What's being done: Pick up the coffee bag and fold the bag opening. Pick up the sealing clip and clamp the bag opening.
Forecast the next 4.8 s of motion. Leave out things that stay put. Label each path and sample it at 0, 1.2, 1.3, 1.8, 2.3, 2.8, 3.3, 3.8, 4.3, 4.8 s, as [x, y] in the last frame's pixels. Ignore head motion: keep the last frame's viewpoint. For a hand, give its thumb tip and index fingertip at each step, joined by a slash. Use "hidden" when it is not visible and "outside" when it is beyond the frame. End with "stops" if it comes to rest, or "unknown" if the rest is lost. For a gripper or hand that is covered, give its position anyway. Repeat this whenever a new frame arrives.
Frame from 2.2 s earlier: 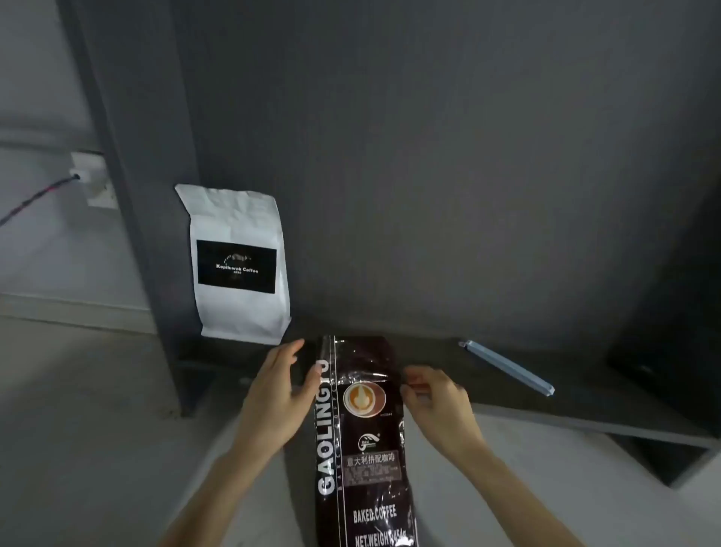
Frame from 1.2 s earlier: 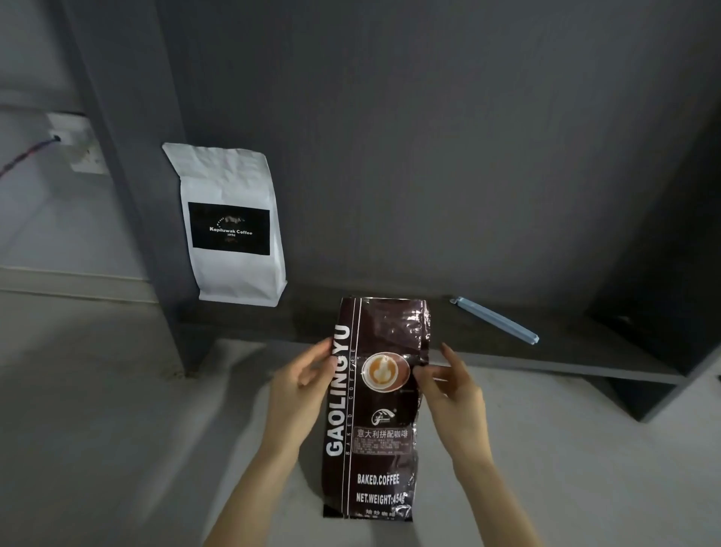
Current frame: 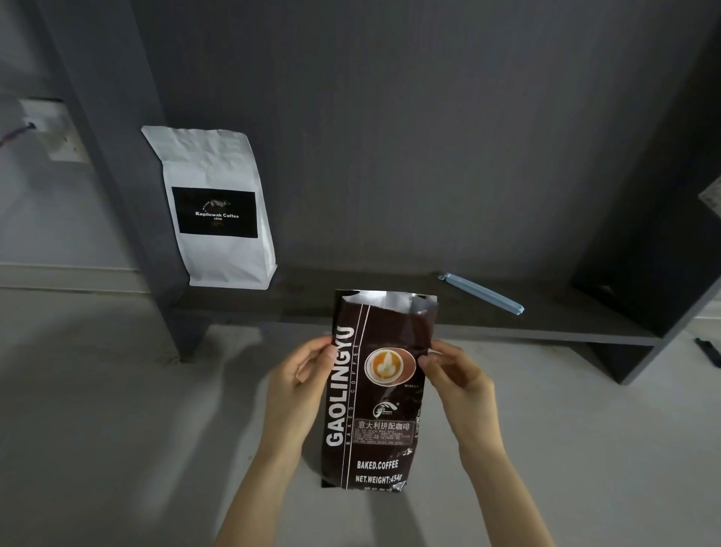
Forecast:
dark brown coffee bag: [377, 392] [375, 421] [373, 421] [373, 421] [383, 396] [377, 386] [378, 382] [377, 384] [379, 391] [380, 399]
light blue sealing clip: [482, 293] [482, 293] [482, 293] [482, 293] [482, 293] [482, 293] [481, 291] [470, 297] [431, 311] [404, 364]
left hand: [337, 347]/[343, 337] [349, 381]/[351, 339] [348, 385]/[337, 327] [347, 396]/[346, 365] [356, 366]/[357, 351] [354, 354]/[357, 337] [353, 350]/[359, 334] [352, 354]/[360, 339] [359, 361]/[348, 314] [350, 348]/[367, 349]
right hand: [421, 355]/[422, 344] [424, 374]/[408, 360] [417, 386]/[406, 360] [410, 392]/[409, 374] [417, 364]/[419, 360] [422, 336]/[415, 338] [495, 304]/[498, 287] [491, 312]/[490, 299] [478, 325]/[460, 321] [444, 360]/[434, 359]

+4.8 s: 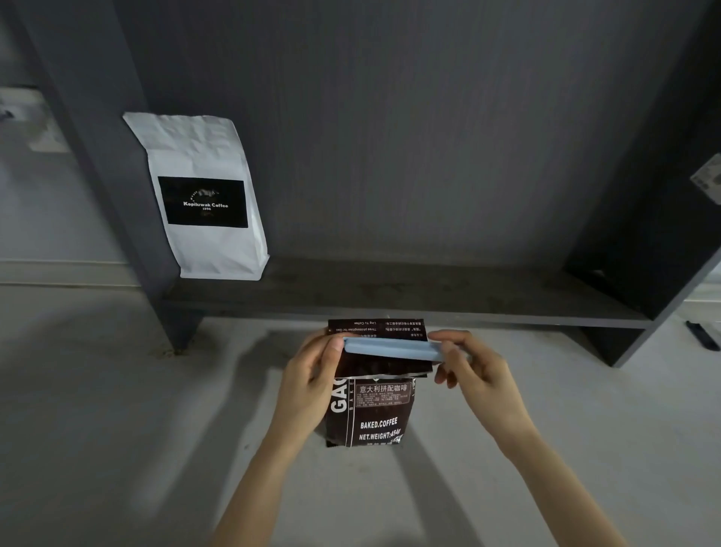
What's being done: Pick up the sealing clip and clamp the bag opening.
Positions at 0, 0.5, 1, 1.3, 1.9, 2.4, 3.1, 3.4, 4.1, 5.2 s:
light blue sealing clip: [397, 350] [404, 358] [395, 368] [399, 361] [429, 320] [385, 334] [372, 339] [373, 337] [374, 342] [375, 347]
left hand: [342, 335]/[360, 336] [335, 331]/[354, 337] [327, 329]/[351, 340] [333, 328]/[355, 339] [340, 355]/[330, 313] [337, 367]/[337, 339] [337, 367]/[335, 339] [337, 369]/[332, 340] [339, 366]/[336, 338] [351, 353]/[356, 343]
right hand: [437, 345]/[426, 344] [414, 376]/[409, 349] [415, 391]/[403, 372] [435, 375]/[424, 369] [462, 333]/[454, 326] [418, 338]/[416, 317] [404, 339]/[406, 323] [407, 338]/[406, 323] [408, 343]/[408, 328] [413, 349]/[411, 335]

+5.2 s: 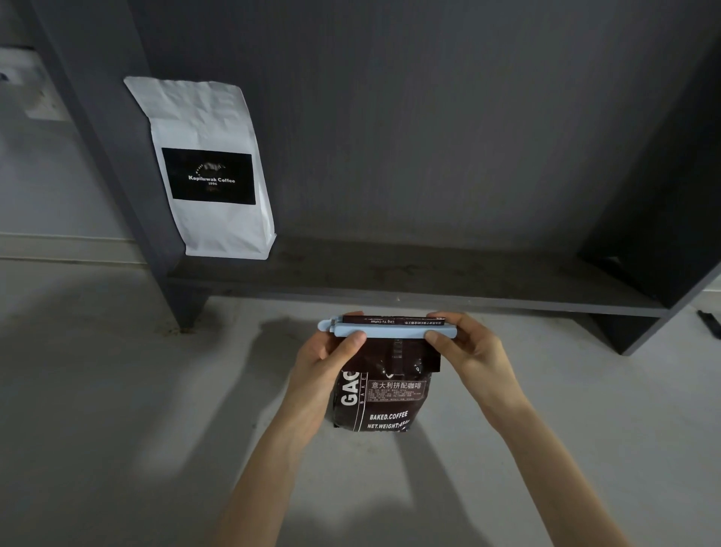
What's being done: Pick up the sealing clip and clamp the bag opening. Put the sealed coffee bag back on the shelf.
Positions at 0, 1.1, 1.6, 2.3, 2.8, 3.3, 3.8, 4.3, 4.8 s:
dark brown coffee bag: [384, 374] [382, 375] [382, 375] [382, 375] [384, 372] [381, 368] [356, 316] [321, 212] [324, 207]
light blue sealing clip: [389, 330] [386, 331] [386, 331] [389, 329] [387, 325] [381, 317] [353, 262] [318, 157] [321, 149]
left hand: [364, 335]/[369, 325] [356, 335]/[365, 320] [354, 337]/[364, 327] [359, 333]/[366, 324] [359, 347]/[364, 328] [355, 374]/[354, 332] [324, 318]/[322, 275] [291, 201]/[287, 167] [294, 188]/[288, 163]
right hand: [426, 333]/[425, 318] [366, 325]/[362, 310] [369, 325]/[364, 312] [369, 325]/[366, 309] [434, 336]/[449, 293] [422, 369]/[419, 343] [397, 311]/[399, 287] [357, 205]/[360, 185] [359, 192]/[362, 176]

